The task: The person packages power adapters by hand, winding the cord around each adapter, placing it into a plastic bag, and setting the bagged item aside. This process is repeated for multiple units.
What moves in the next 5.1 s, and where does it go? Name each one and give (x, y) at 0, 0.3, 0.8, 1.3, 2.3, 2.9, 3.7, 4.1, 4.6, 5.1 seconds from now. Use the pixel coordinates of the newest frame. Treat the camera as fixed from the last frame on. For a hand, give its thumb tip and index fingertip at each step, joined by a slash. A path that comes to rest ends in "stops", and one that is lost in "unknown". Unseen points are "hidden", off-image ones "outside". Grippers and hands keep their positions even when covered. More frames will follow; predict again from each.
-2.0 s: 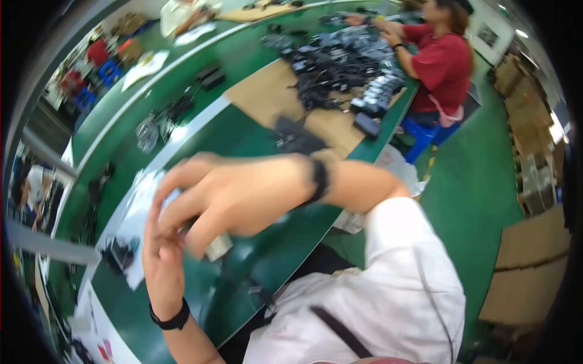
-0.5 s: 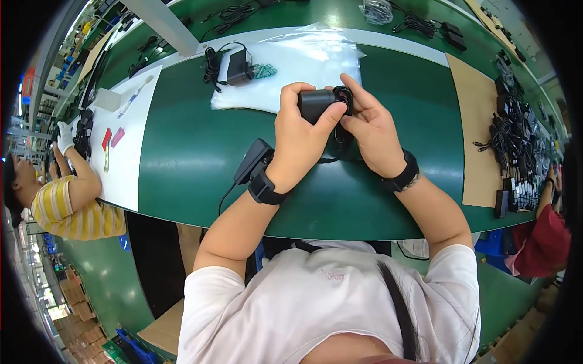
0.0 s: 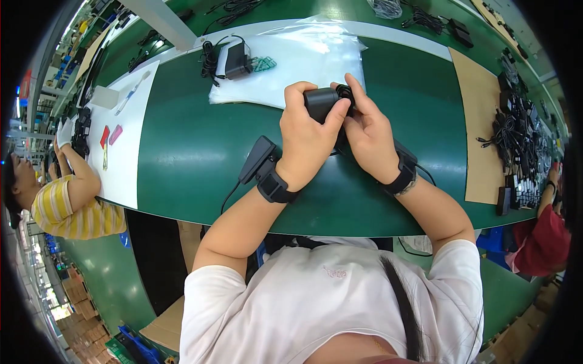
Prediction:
black power adapter with cord: (322, 103) (321, 106) (262, 100) (302, 106) (352, 70) (471, 40) (428, 36) (357, 54) (336, 112) (311, 57)
clear plastic bag: hidden hidden hidden hidden hidden (318, 61) (293, 74) (325, 85) (289, 78) (319, 43)
left hand: (349, 102)/(314, 87) (349, 109)/(313, 88) (313, 96)/(249, 79) (342, 113)/(299, 86) (379, 76)/(344, 45) (311, 79)/(297, 73) (300, 69)/(275, 79) (337, 98)/(312, 99) (337, 89)/(326, 90) (360, 104)/(348, 103)
right hand: (346, 119)/(346, 76) (347, 123)/(349, 75) (355, 109)/(331, 126) (345, 101)/(324, 102) (369, 96)/(379, 67) (485, 51)/(468, 44) (449, 46)/(430, 42) (370, 58)/(362, 58) (329, 115)/(335, 95) (322, 82)/(351, 35)

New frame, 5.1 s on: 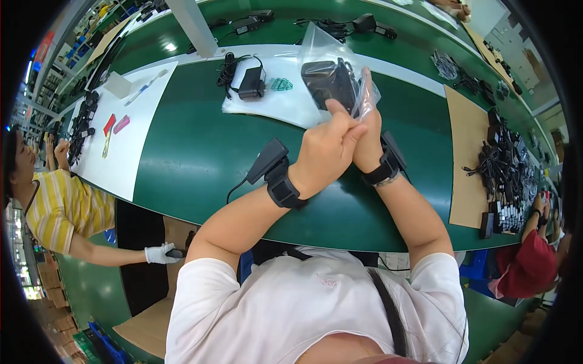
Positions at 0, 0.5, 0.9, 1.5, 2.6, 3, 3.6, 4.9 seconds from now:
black power adapter with cord: (326, 84) (326, 95) (317, 90) (298, 92) (329, 106) (326, 115) (326, 112) (432, 59)
clear plastic bag: (335, 73) (338, 97) (334, 101) (324, 91) (347, 94) (348, 116) (338, 97) (431, 57)
left hand: (362, 128)/(352, 126) (309, 79)/(275, 46) (332, 97)/(339, 93) (320, 102)/(321, 88) (355, 127)/(345, 100) (339, 109)/(338, 107) (324, 97)/(320, 100) (306, 97)/(301, 93)
right hand: (332, 107)/(362, 69) (337, 113)/(332, 88) (336, 108)/(348, 80) (375, 85)/(369, 64) (363, 94)/(350, 94) (348, 118)/(347, 112) (353, 98)/(337, 103) (342, 28)/(345, 16)

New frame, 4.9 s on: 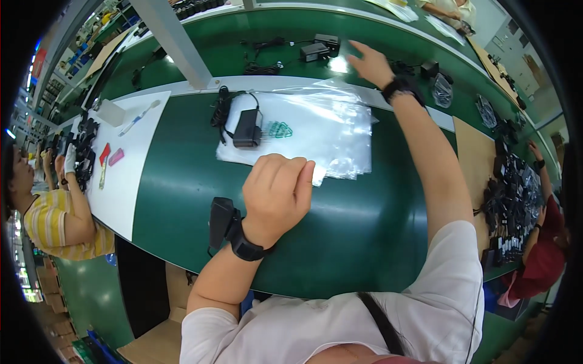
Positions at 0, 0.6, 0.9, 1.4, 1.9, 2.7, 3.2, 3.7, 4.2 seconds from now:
black power adapter with cord: (314, 52) outside (276, 135) (242, 152) (316, 163) (321, 170) (277, 181) (307, 191) (323, 176)
left hand: (309, 163)/(304, 162) (297, 148)/(290, 148) (303, 165)/(312, 144) (220, 138)/(242, 125) (340, 174)/(328, 158) (345, 184)/(332, 170) (323, 184)/(295, 154) (345, 205)/(327, 174) (342, 188)/(336, 158)
right hand: (348, 56)/(351, 41) (349, 4)/outside (335, 169)/(288, 142) (348, 211)/(333, 161) (348, 171)/(346, 142) (344, 189)/(347, 153) (354, 181)/(340, 163) (362, 174)/(339, 163) (338, 205)/(347, 169)

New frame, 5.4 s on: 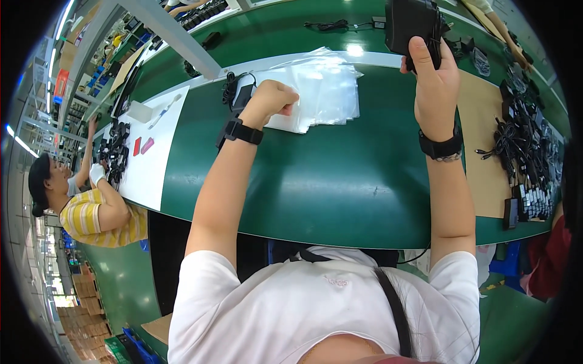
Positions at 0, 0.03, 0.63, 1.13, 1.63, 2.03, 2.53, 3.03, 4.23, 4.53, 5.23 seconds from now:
black power adapter with cord: (410, 25) (406, 25) (300, 55) (239, 102) (252, 93) (240, 90) (227, 119) (226, 96) (210, 101) (237, 103) (248, 113)
clear plastic bag: (296, 96) (295, 96) (295, 103) (242, 101) (239, 86) (244, 87) (244, 114) (247, 101) (235, 77) (257, 84) (253, 95)
left hand: (301, 96)/(292, 101) (300, 96)/(291, 102) (314, 109)/(291, 113) (267, 84)/(271, 96) (309, 108)/(298, 109) (330, 120)/(319, 122) (253, 81)/(273, 76) (288, 95)/(297, 93) (277, 99)/(273, 79) (301, 105)/(294, 84) (275, 91)/(287, 98)
right hand: (416, 38)/(409, 40) (414, 38)/(408, 41) (351, 63)/(330, 72) (301, 110)/(304, 84) (307, 101)/(318, 104) (303, 92)/(321, 61) (288, 116)/(289, 91) (302, 102)/(302, 81) (327, 76)/(323, 54) (322, 83)/(312, 85) (316, 90)/(304, 100)

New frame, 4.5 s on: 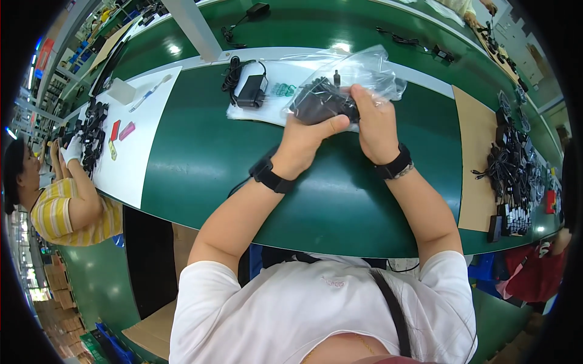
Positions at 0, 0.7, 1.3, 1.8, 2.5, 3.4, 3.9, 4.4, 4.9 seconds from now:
black power adapter with cord: (319, 105) (318, 122) (299, 51) (354, 21) (399, 44) stops
clear plastic bag: (346, 86) (322, 100) (298, 48) (354, 19) (398, 43) stops
black power adapter with cord: hidden hidden hidden hidden (507, 141) (302, 103) (334, 132) (318, 120) (304, 120)
left hand: (338, 109)/(327, 84) (306, 87)/(313, 97) (284, 80)/(276, 85) (285, 85)/(280, 86) (301, 92)/(294, 98) (318, 89)/(315, 82) (351, 119)/(347, 110) (340, 120)/(327, 101) (345, 130)/(307, 102)
right hand: (356, 88)/(342, 88) (348, 94)/(330, 101) (343, 52)/(333, 49) (358, 42)/(358, 32) (509, 150)/(515, 144) (416, 120)/(403, 105) (366, 137)/(369, 102) (346, 112)/(351, 108) (352, 112)/(334, 118)

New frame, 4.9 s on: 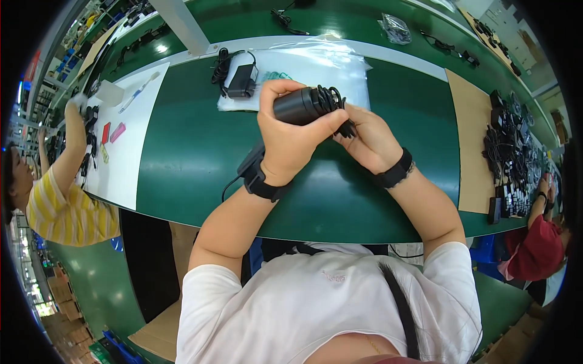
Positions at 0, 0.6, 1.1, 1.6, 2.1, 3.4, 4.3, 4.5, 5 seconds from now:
black power adapter with cord: (297, 106) (350, 86) (407, 81) (379, 72) (334, 108) (326, 74) (301, 80) (259, 73) (280, 74)
clear plastic bag: hidden hidden (328, 76) (323, 92) (315, 72) (345, 77) (330, 93) (293, 65) (316, 46)
left hand: (340, 114)/(299, 87) (329, 83)/(314, 69) (317, 81)/(310, 82) (344, 108)/(325, 111) (321, 83)/(315, 88) (318, 45)/(308, 34) (320, 88)/(321, 79) (298, 75)/(294, 63) (311, 83)/(303, 65)
right hand: (345, 97)/(327, 103) (357, 96)/(368, 70) (409, 86)/(420, 75) (399, 74)/(379, 75) (337, 127)/(340, 92) (339, 93)/(333, 64) (341, 87)/(332, 64) (377, 60)/(372, 40) (402, 55)/(382, 34)

